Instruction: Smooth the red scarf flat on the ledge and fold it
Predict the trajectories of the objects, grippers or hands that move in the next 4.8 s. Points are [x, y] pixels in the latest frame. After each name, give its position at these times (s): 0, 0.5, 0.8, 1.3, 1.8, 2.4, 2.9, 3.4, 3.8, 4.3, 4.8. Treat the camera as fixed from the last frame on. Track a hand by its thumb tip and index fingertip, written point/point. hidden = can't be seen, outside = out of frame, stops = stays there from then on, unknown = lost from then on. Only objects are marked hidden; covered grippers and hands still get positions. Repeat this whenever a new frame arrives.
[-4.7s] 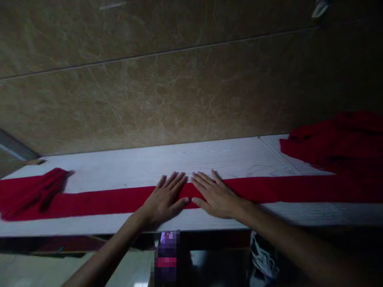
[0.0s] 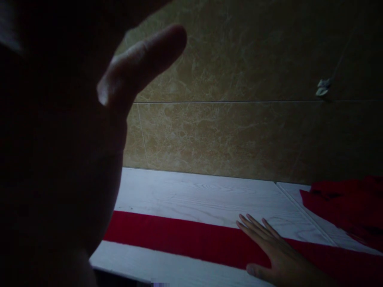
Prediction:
long red fringed scarf: [203, 242] [203, 242] [203, 242] [203, 242] [214, 217] [194, 210] [173, 200] [175, 199] [161, 199] [166, 196] [164, 197]
right hand: [247, 270]/[236, 225] [246, 268]/[236, 224] [245, 268]/[236, 225] [233, 254]/[225, 226] [220, 224]/[216, 206] [221, 217]/[221, 201] [199, 206]/[200, 194] [262, 201]/[268, 193] [259, 207]/[260, 197] [256, 197]/[254, 187] [253, 204]/[249, 193]

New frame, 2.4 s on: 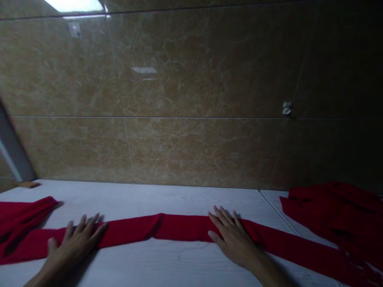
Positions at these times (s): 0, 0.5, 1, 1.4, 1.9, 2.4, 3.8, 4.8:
long red fringed scarf: [180, 227] [159, 217] [161, 216] [146, 217] [151, 212] [150, 213] [146, 220] [148, 221]
right hand: [208, 232]/[208, 213] [186, 222]/[188, 207] [246, 210]/[251, 202] [244, 216]/[245, 206] [241, 207]/[239, 197] [238, 214]/[236, 202] [209, 216]/[210, 203] [205, 224]/[203, 210]

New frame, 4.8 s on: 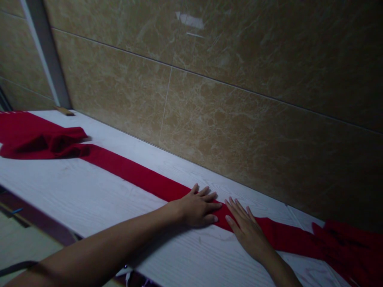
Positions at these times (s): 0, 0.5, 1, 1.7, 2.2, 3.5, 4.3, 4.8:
left hand: [219, 221]/[222, 206] [219, 223]/[221, 229] [216, 225]/[224, 200] [219, 218]/[219, 199] [219, 220]/[219, 199] [221, 228]/[224, 223] [221, 223]/[222, 223] [231, 247]/[238, 236]
right hand: [225, 217]/[223, 201] [227, 216]/[222, 201] [220, 220]/[217, 203] [219, 220]/[215, 204] [225, 222]/[223, 203] [235, 231]/[229, 215] [228, 243]/[220, 227] [239, 241]/[229, 216]

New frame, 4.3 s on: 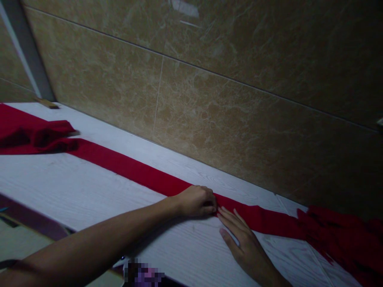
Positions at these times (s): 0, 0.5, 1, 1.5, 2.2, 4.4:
left hand: [214, 211]/[215, 211] [223, 233]/[229, 222] [231, 238]/[226, 213] [234, 239]/[221, 219] [203, 208]/[193, 201] [97, 151]/[98, 157]
right hand: [220, 230]/[213, 215] [230, 227]/[221, 205] [227, 228]/[218, 206] [226, 206]/[223, 192] [227, 207]/[224, 193] unknown

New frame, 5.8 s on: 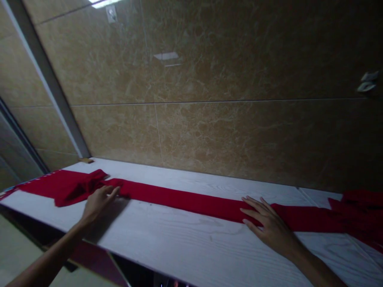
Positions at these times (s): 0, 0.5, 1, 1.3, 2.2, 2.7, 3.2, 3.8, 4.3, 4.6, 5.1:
long red fringed scarf: [178, 200] [179, 199] [178, 199] [180, 200] [164, 199] [166, 200] [200, 214] [214, 215] [223, 217] [202, 212] [192, 212]
left hand: [119, 188]/[118, 193] [213, 219]/[216, 214] [216, 214]/[215, 214] [222, 210]/[222, 197] [201, 213]/[202, 198] [206, 214]/[205, 198] [289, 238]/[271, 215] [350, 259]/[318, 229] [321, 247]/[292, 217] [164, 205]/[169, 203] unknown
right hand: [243, 218]/[236, 209] [248, 219]/[243, 222] [247, 221]/[244, 224] [227, 212]/[223, 198] [277, 208]/[280, 205] [291, 201]/[307, 220] unknown

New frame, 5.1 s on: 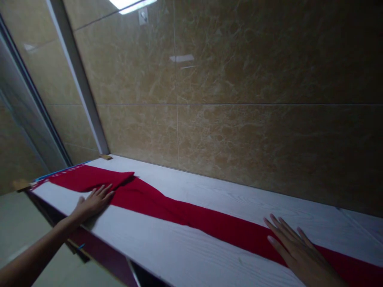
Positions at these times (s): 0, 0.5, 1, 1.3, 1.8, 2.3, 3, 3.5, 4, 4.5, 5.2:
long red fringed scarf: [212, 223] [223, 227] [227, 228] [231, 230] [233, 228] [236, 229] [237, 231] [237, 232] [242, 235] [242, 237] [247, 244]
right hand: [269, 244]/[262, 223] [267, 236]/[262, 218] [249, 245]/[243, 245] [250, 239]/[244, 240] [258, 244]/[242, 224] [288, 254]/[257, 222] [312, 260]/[273, 225] [316, 264]/[277, 226] [329, 271]/[289, 235] [335, 275]/[293, 243] [335, 275]/[306, 246]

